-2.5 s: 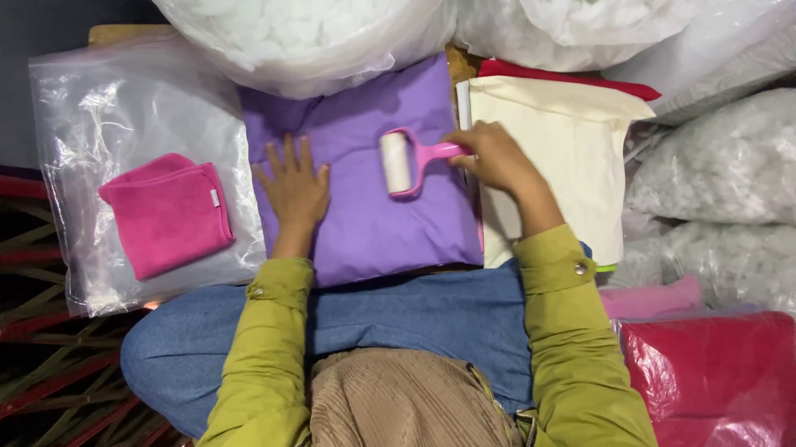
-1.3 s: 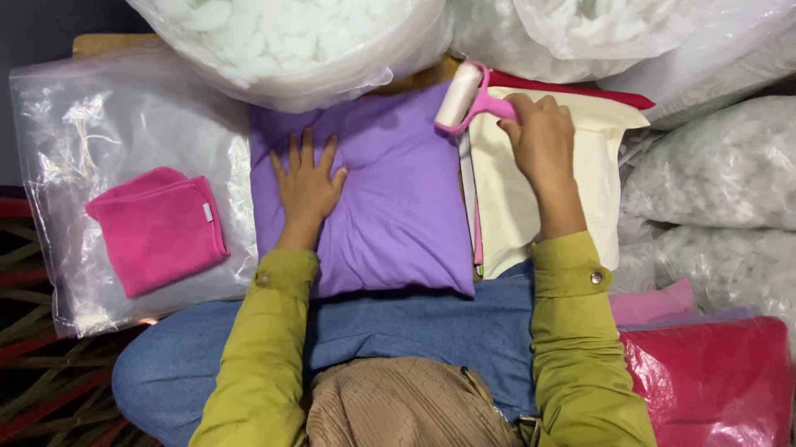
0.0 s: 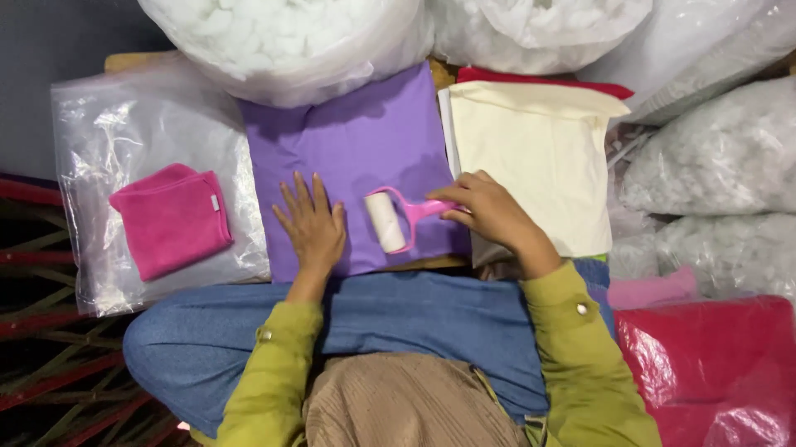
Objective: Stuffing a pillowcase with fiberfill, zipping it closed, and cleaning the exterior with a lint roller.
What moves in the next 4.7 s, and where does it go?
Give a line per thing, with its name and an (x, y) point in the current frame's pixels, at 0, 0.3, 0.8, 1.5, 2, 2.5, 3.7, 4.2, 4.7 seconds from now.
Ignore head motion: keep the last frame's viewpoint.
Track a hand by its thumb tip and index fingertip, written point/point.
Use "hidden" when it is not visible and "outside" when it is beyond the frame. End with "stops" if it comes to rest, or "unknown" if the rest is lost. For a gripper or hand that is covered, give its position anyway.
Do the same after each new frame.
pink lint roller: (409, 215) (448, 167) (384, 152) (393, 118) (424, 102) (446, 163) (411, 171) (414, 140) (476, 100)
left hand: (342, 206)/(316, 177) (305, 198)/(273, 174) (328, 157)/(292, 133) (324, 157)/(301, 128) (284, 148)/(262, 132) (300, 205)/(268, 183) (313, 164)/(277, 141) (325, 179)/(305, 154) (303, 156)/(284, 141)
right hand: (444, 217)/(434, 200) (483, 177)/(476, 157) (415, 156)/(406, 136) (423, 133)/(417, 110) (446, 115)/(451, 97) (479, 176)/(474, 154) (444, 178)/(434, 156) (441, 146)/(434, 127) (503, 116)/(506, 94)

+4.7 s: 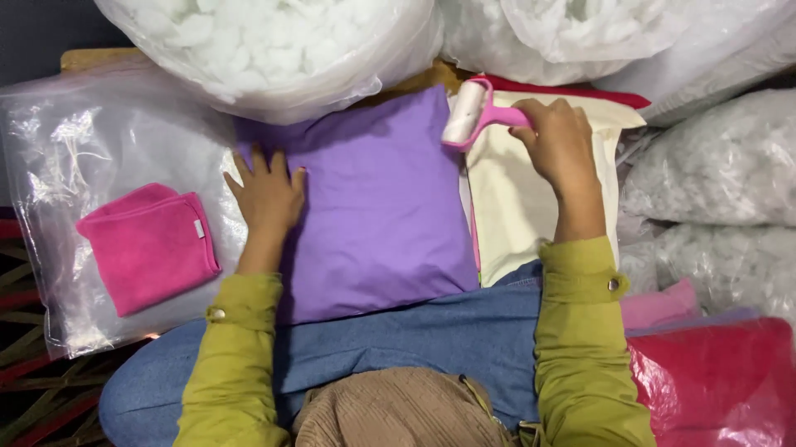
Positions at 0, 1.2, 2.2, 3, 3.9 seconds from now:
pink lint roller: (485, 114) (450, 235) (450, 180) (461, 125) (412, 217)
left hand: (302, 172)/(281, 154) (312, 241)/(276, 213) (349, 220)/(325, 188) (280, 172)/(239, 151) (355, 236)/(339, 207)
right hand: (514, 131)/(517, 109) (480, 238)/(476, 220) (479, 184)/(473, 166) (494, 137)/(491, 115) (443, 220)/(433, 203)

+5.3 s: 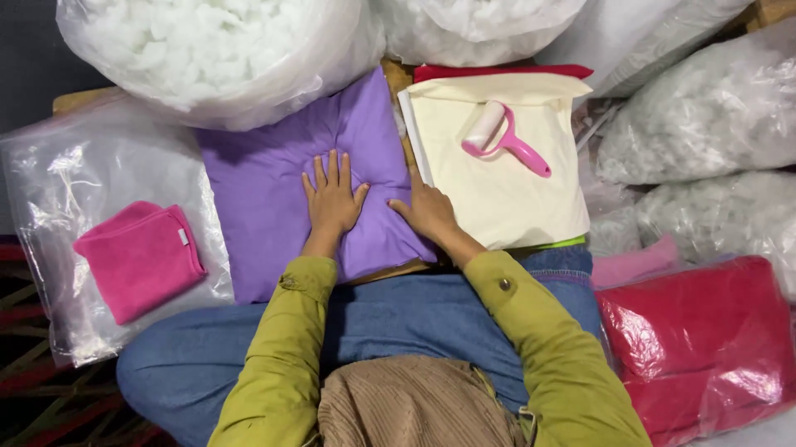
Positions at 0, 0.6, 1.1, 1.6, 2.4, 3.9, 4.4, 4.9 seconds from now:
purple pillow: (311, 186) (426, 225) (360, 284) (351, 283) (333, 221) (327, 209) stops
left hand: (367, 186)/(345, 157) (247, 141)/(248, 121) (278, 275)/(245, 194) (273, 278)/(280, 230) (335, 287)/(320, 246) (334, 199)/(310, 174) (329, 255)/(311, 233) (330, 235)/(303, 211)
right hand: (392, 202)/(412, 166) (481, 181)/(452, 167) (458, 220)/(458, 205) (471, 245)/(449, 225) (394, 248)/(388, 226) (354, 165)/(360, 141) (376, 241)/(381, 209) (367, 217)/(378, 190)

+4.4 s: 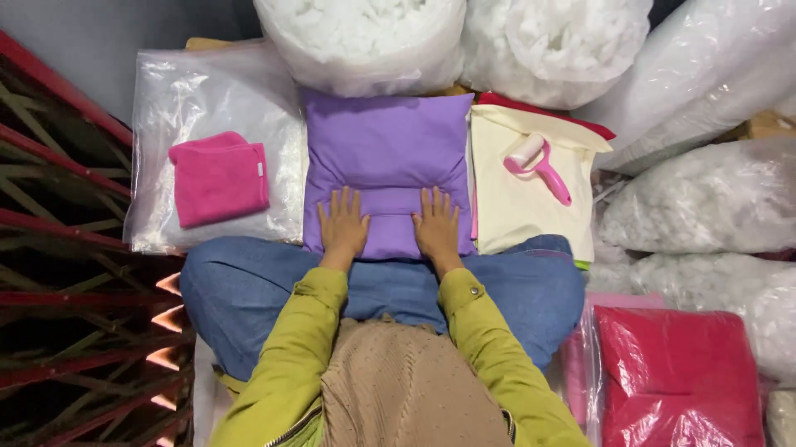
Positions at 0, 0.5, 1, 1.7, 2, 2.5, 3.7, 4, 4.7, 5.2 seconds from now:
left hand: (368, 216)/(357, 193) (379, 194)/(361, 167) (393, 159)/(383, 132) (390, 168)/(379, 144) (398, 186)/(385, 157) (376, 200)/(364, 178) (366, 150)/(352, 129) (377, 138)/(366, 113) (382, 166)/(370, 143) (378, 180)/(362, 158)
right hand: (412, 215)/(424, 188) (414, 188)/(428, 169) (396, 147)/(403, 123) (413, 145)/(424, 125) (419, 173)/(433, 145) (402, 195)/(408, 170) (418, 145)/(429, 123) (417, 129)/(427, 105) (413, 155)/(424, 132) (432, 176)/(436, 161)

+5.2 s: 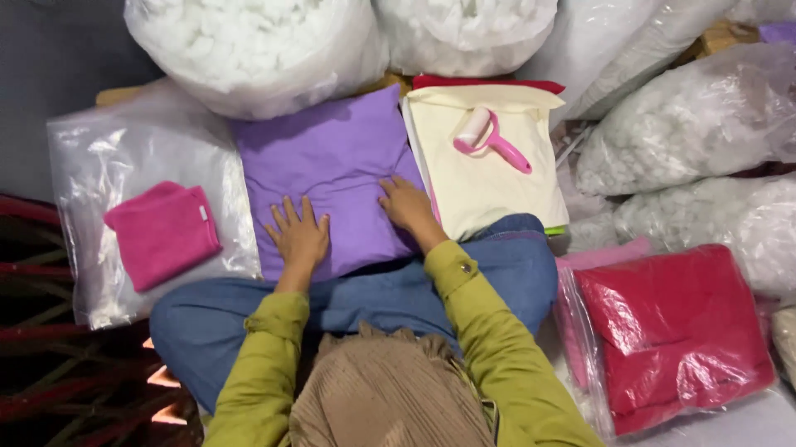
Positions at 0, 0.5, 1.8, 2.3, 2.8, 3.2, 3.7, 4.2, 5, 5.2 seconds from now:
pink lint roller: (491, 139) (465, 151) (413, 128) (373, 164) (439, 181) (429, 189) (356, 171) (366, 121) (389, 87) (367, 161)
left hand: (326, 218)/(305, 200) (336, 216)/(322, 200) (304, 200)/(288, 185) (319, 194)/(298, 174) (311, 232)/(289, 212) (337, 250)/(319, 225) (310, 195)/(288, 171) (304, 189)/(288, 168) (284, 171)/(261, 151) (322, 208)/(307, 188)
right hand: (379, 199)/(380, 181) (482, 173)/(492, 163) (432, 150)/(433, 134) (391, 180)/(389, 169) (454, 192)/(452, 178) (447, 201)/(444, 186) (384, 189)/(378, 173) (394, 143)/(397, 131) (424, 123)/(432, 106) (400, 184)/(398, 171)

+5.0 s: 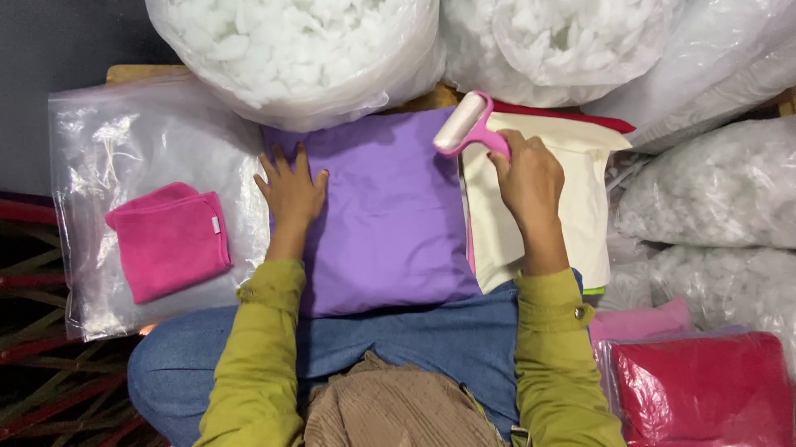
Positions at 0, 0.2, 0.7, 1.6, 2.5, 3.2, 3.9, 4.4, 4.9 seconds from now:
pink lint roller: (476, 132) (431, 206) (491, 226) (404, 230) (465, 140) (453, 184) (457, 252) (459, 221) (391, 197)
left hand: (324, 173)/(302, 147) (358, 220)/(345, 195) (332, 239)/(307, 218) (351, 226)/(329, 199) (321, 178)/(295, 155) (343, 210)/(326, 186) (338, 254)/(316, 230) (297, 240)/(265, 219) (338, 205)/(314, 178)
right hand: (491, 155)/(502, 137) (451, 216)/(450, 200) (507, 239)/(508, 221) (432, 240)/(423, 220) (477, 163)/(483, 143) (471, 204)/(475, 185) (474, 260)/(470, 241) (478, 235)/(476, 215) (413, 205)/(411, 186)

